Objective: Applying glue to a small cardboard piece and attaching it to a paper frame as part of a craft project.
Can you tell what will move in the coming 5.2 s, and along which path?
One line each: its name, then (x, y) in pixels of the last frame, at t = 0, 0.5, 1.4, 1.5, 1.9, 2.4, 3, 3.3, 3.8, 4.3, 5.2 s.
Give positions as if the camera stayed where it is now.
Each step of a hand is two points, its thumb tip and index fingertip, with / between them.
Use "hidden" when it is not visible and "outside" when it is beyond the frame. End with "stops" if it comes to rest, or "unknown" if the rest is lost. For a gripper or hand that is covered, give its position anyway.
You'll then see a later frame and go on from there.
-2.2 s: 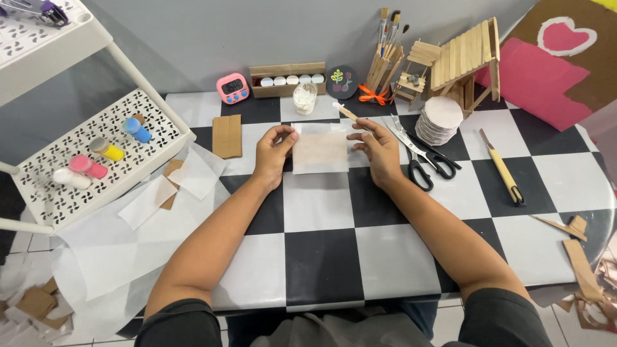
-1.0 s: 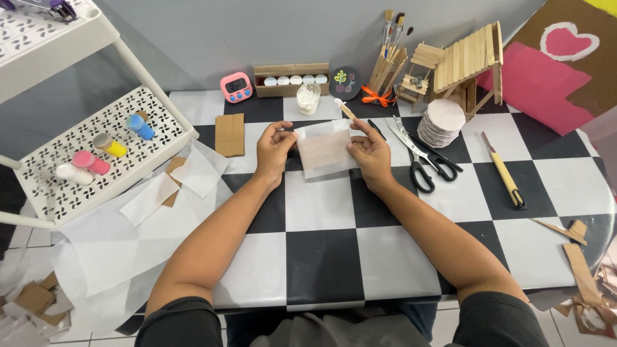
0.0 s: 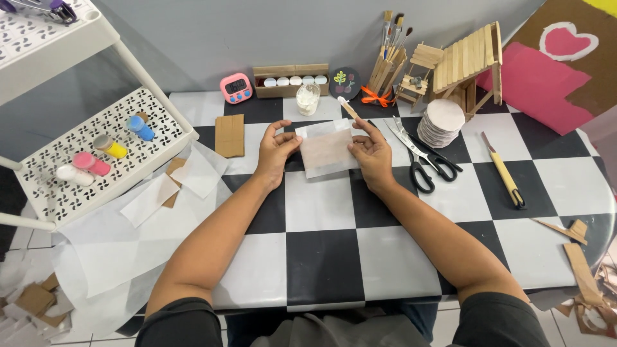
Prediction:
white paper with cardboard piece attached: (327, 148) (320, 132) (317, 136) (317, 136) (317, 136) (317, 136) (317, 136) (317, 136) (317, 136) (317, 136) (320, 144)
wooden glue stick: (353, 114) (363, 110) (348, 110) (343, 98) (320, 88) (313, 95) (335, 72) (315, 88) (315, 95) (347, 54) (357, 137)
left hand: (300, 139)/(291, 123) (301, 143)/(301, 134) (297, 128)/(285, 104) (306, 121)/(287, 97) (308, 118)/(296, 98) (307, 116)/(297, 98) (294, 117)/(281, 88) (302, 113)/(292, 93) (301, 113)/(295, 92) (286, 112)/(290, 109) (309, 168)/(313, 156)
right hand: (349, 146)/(358, 118) (362, 139)/(366, 115) (366, 111)/(360, 105) (362, 99)/(355, 94) (329, 86)/(321, 87) (321, 91)/(313, 94) (356, 71)/(352, 65) (326, 89)/(317, 88) (328, 92)/(318, 91) (362, 66)/(365, 60) (368, 143)/(364, 137)

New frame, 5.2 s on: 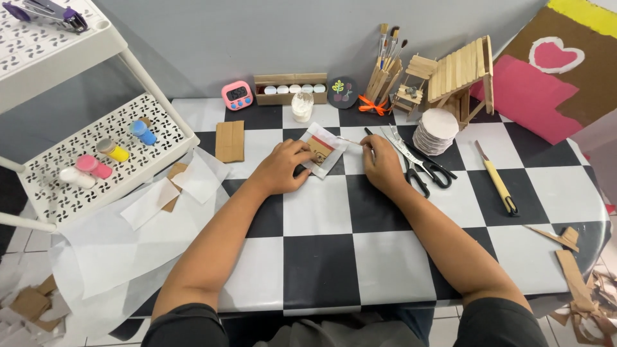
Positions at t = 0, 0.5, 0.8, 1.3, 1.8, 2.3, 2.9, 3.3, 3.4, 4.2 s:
wooden glue stick: (356, 143) (356, 148) (354, 148) (356, 145) (352, 152) (355, 150) (352, 152) stops
right hand: (366, 148)/(363, 143) (365, 148)/(362, 146) (362, 149)/(360, 149) (364, 150)/(361, 147) (361, 156)/(360, 156) (364, 155)/(362, 154) (359, 155)/(357, 154) (360, 157)/(358, 155) (357, 161)/(355, 161) (360, 157)/(353, 154)

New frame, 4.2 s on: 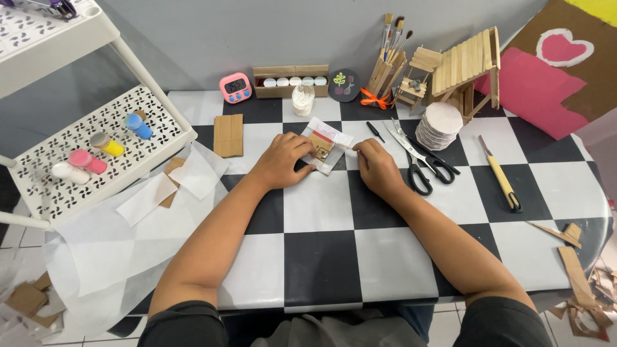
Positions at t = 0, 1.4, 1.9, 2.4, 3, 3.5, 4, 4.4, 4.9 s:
wooden glue stick: (349, 148) (340, 158) (351, 147) (343, 153) (341, 154) (335, 165) (333, 167) (343, 154) (340, 160)
right hand: (362, 153)/(354, 150) (351, 162)/(348, 164) (358, 150)/(357, 148) (354, 161)/(351, 161) (351, 161)/(347, 161) (347, 169)/(344, 167) (346, 171)/(344, 175) (355, 160)/(352, 164) (352, 163)/(351, 172)

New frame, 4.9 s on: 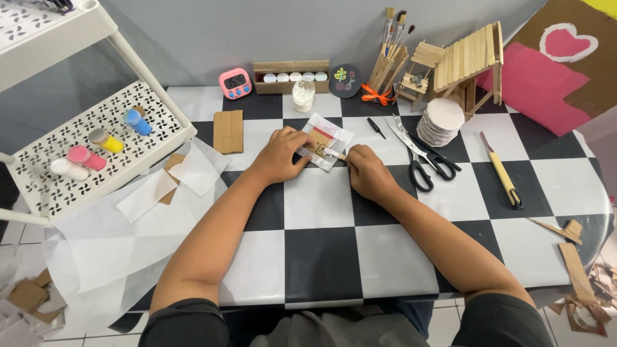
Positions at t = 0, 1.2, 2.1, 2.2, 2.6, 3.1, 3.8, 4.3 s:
right hand: (352, 160)/(351, 168) (348, 165)/(346, 169) (350, 162)/(348, 167) (351, 161)/(348, 165) (356, 154)/(352, 155) (349, 162)/(347, 169) (357, 152)/(353, 153) (347, 163)/(346, 167)

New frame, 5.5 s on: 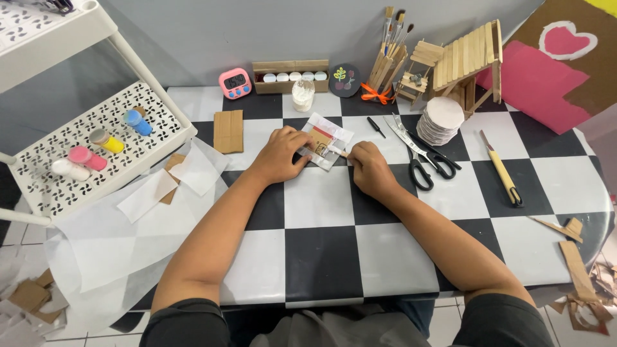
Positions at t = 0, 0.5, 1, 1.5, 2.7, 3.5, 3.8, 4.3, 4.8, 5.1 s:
wooden glue stick: (340, 152) (335, 154) (330, 160) (340, 150) (346, 144) (352, 134) (344, 146) (345, 144) (345, 146) (348, 140)
right hand: (354, 157)/(351, 162) (348, 156)/(340, 156) (342, 161)/(337, 163) (353, 152)/(346, 155) (360, 149)/(353, 150) (365, 142)/(360, 141) (357, 154)/(350, 153) (358, 150)/(351, 151) (359, 153)/(354, 155) (360, 144)/(352, 142)

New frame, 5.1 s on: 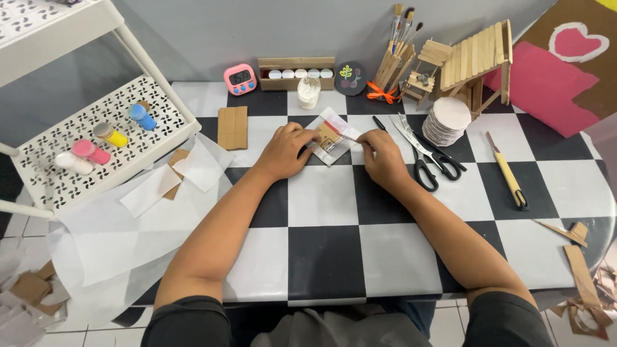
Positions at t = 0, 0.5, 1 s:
wooden glue stick: (354, 140) (321, 82) hidden
right hand: (366, 143)/(358, 141) (345, 79)/(335, 85) (315, 86)/(300, 84)

